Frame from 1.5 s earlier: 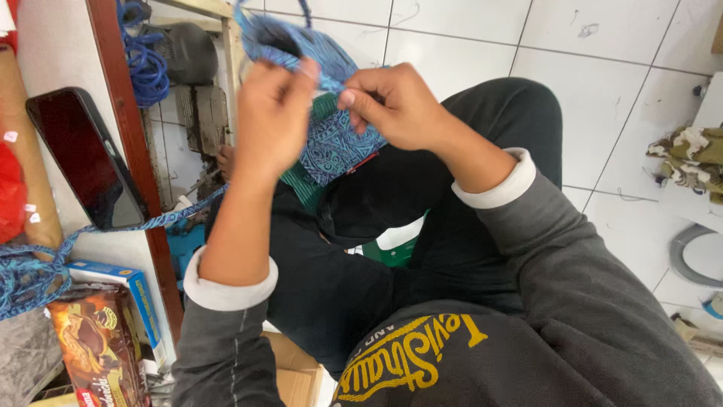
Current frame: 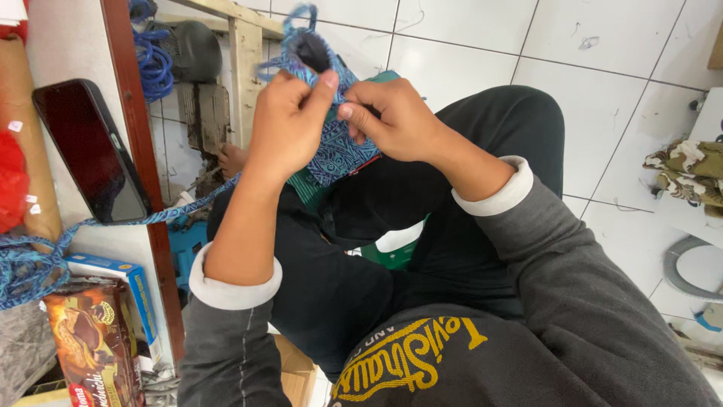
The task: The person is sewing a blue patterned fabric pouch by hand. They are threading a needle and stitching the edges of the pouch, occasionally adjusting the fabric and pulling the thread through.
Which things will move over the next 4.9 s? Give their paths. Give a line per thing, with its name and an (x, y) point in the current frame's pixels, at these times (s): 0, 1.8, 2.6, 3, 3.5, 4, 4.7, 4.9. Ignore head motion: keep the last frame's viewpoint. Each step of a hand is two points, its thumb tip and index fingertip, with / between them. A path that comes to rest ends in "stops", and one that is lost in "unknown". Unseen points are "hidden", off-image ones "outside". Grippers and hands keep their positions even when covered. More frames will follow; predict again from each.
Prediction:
blue patterned fabric pouch: (322, 66) (332, 72) (331, 56) (332, 49) (332, 64) (318, 58) (323, 69) (329, 67)
left hand: (332, 78)/(313, 110) (305, 63)/(309, 96) (320, 68)/(317, 87) (326, 69)/(330, 86) (337, 75)/(329, 106) (288, 46)/(292, 88) (262, 54)/(305, 115) (315, 82)/(329, 85)
right hand: (342, 110)/(347, 119) (427, 13)/outside (352, 97)/(350, 107) (352, 98)/(354, 110) (355, 99)/(362, 106) (347, 103)/(355, 113) (349, 98)/(356, 107) (349, 97)/(356, 107)

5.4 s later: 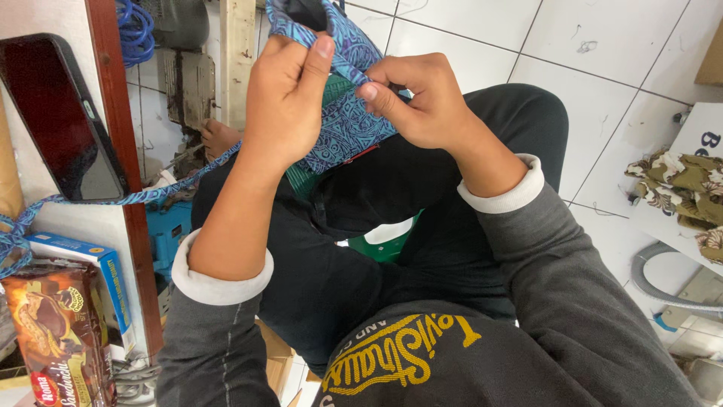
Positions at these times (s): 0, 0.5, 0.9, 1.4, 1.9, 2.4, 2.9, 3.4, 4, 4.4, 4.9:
blue patterned fabric pouch: (339, 43) (324, 31) (323, 42) (332, 41) (332, 66) (331, 68) (334, 58) (329, 48) (344, 50) (355, 62) (359, 51)
left hand: (334, 44)/(321, 74) (355, 67)/(347, 67) (367, 103)/(363, 94) (374, 105)/(370, 95) (382, 118)/(375, 115) (381, 126)/(377, 124) (380, 112)/(374, 110) (361, 76)/(346, 78) (351, 48)/(348, 54) (338, 33)/(336, 64) (336, 32)/(340, 62)
right hand: (361, 90)/(367, 96) (377, 67)/(384, 48) (363, 84)/(367, 67) (425, 34)/(421, 39) (387, 105)/(373, 92) (376, 88)/(381, 81) unknown

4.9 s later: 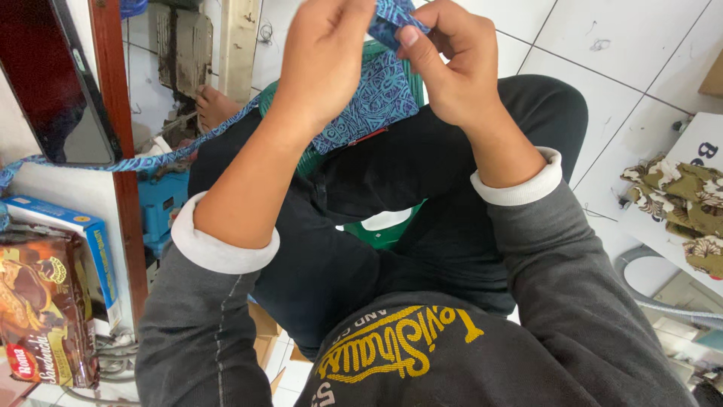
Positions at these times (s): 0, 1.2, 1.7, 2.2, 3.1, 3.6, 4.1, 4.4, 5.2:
blue patterned fabric pouch: (393, 20) (409, 19) (401, 74) (414, 65) (411, 46) (426, 22) (419, 10) (442, 4) (417, 13)
left hand: outside/(369, 32) (408, 15)/(403, 5) (411, 31)/(410, 30) (405, 19)/(405, 25) (421, 19)/(416, 11) (418, 29)/(410, 6) (417, 23)/(406, 19) (418, 9)/(424, 7) (404, 12)/(422, 12)
right hand: (406, 36)/(404, 40) (422, 23)/(423, 9) (431, 29)/(424, 29) (419, 28)/(425, 17) (437, 27)/(425, 19) (444, 11)/(443, 2) (430, 14)/(443, 4) (430, 27)/(445, 16) unknown

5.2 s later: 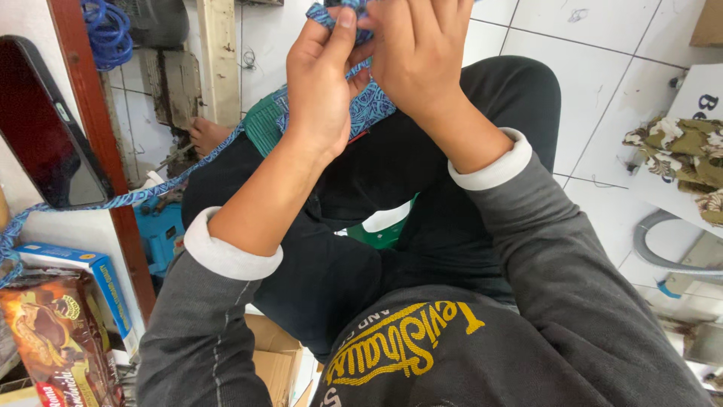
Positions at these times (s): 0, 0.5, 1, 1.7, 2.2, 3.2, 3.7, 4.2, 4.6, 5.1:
blue patterned fabric pouch: (356, 17) (354, 5) (335, 8) (320, 3) (362, 136) (593, 214) (540, 212) (541, 276) (530, 309) (554, 313)
left hand: (342, 19)/(361, 16) (317, 19)/(336, 28) (352, 32)/(353, 27) outside/(281, 25) (336, 84)/(323, 96) (473, 254)/(507, 227) (470, 241)/(480, 218) (504, 285)/(501, 272) (527, 289)/(545, 289) (532, 311)/(546, 272)

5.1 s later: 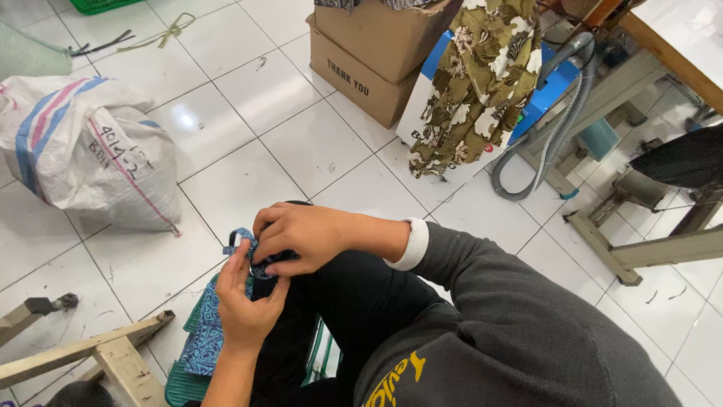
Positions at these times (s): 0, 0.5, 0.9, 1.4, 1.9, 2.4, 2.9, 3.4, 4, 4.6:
blue patterned fabric pouch: (258, 258) (267, 242) (247, 245) (277, 240) (264, 252) (263, 246) (250, 260) (246, 254) (258, 264) (269, 258)
left hand: (284, 270)/(238, 251) (298, 256)/(285, 247) (275, 261)/(236, 241) (290, 268)/(280, 260) (287, 267)/(265, 256) (280, 269)/(266, 256) (276, 273)/(260, 264) (276, 276)/(263, 261) (274, 288)/(248, 277) (268, 286)/(263, 271)
right hand: (274, 267)/(262, 259) (256, 255)/(264, 243) (261, 248)/(251, 239) (271, 262)/(265, 236) (260, 243)/(245, 243) (282, 264)/(280, 259) (256, 260)/(239, 257) (266, 265)/(264, 251) (281, 271)/(273, 270) (263, 286)/(264, 253)

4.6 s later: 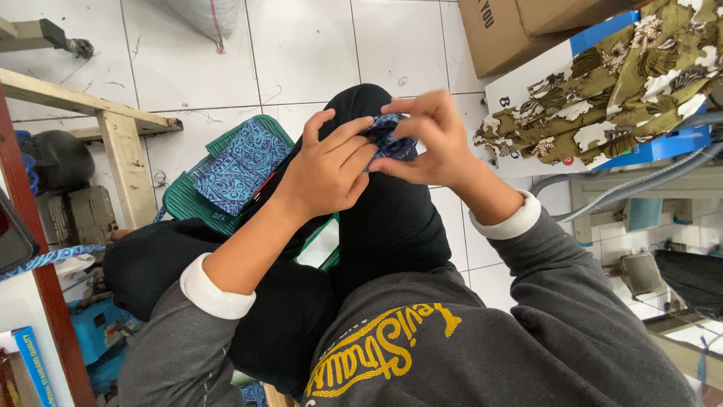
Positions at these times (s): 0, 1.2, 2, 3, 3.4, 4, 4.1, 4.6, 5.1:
blue patterned fabric pouch: (391, 138) (372, 142) (344, 107) (207, 142) (212, 125) (239, 89) (246, 93) (196, 20) (239, 101)
left hand: (366, 166)/(373, 147) (385, 167)/(380, 119) (336, 139)/(325, 91) (155, 99)/(141, 103) (166, 121)/(141, 87) (226, 132)/(218, 104) (233, 133)/(224, 107) (137, 106)/(76, 47) (241, 124)/(230, 106)
right hand: (370, 164)/(392, 129) (390, 182)/(372, 143) (363, 138)/(369, 128) (276, 208)/(209, 158) (278, 165)/(241, 149) (332, 155)/(270, 114) (327, 153)/(272, 114) (254, 36)/(255, 7) (250, 99)/(251, 49)

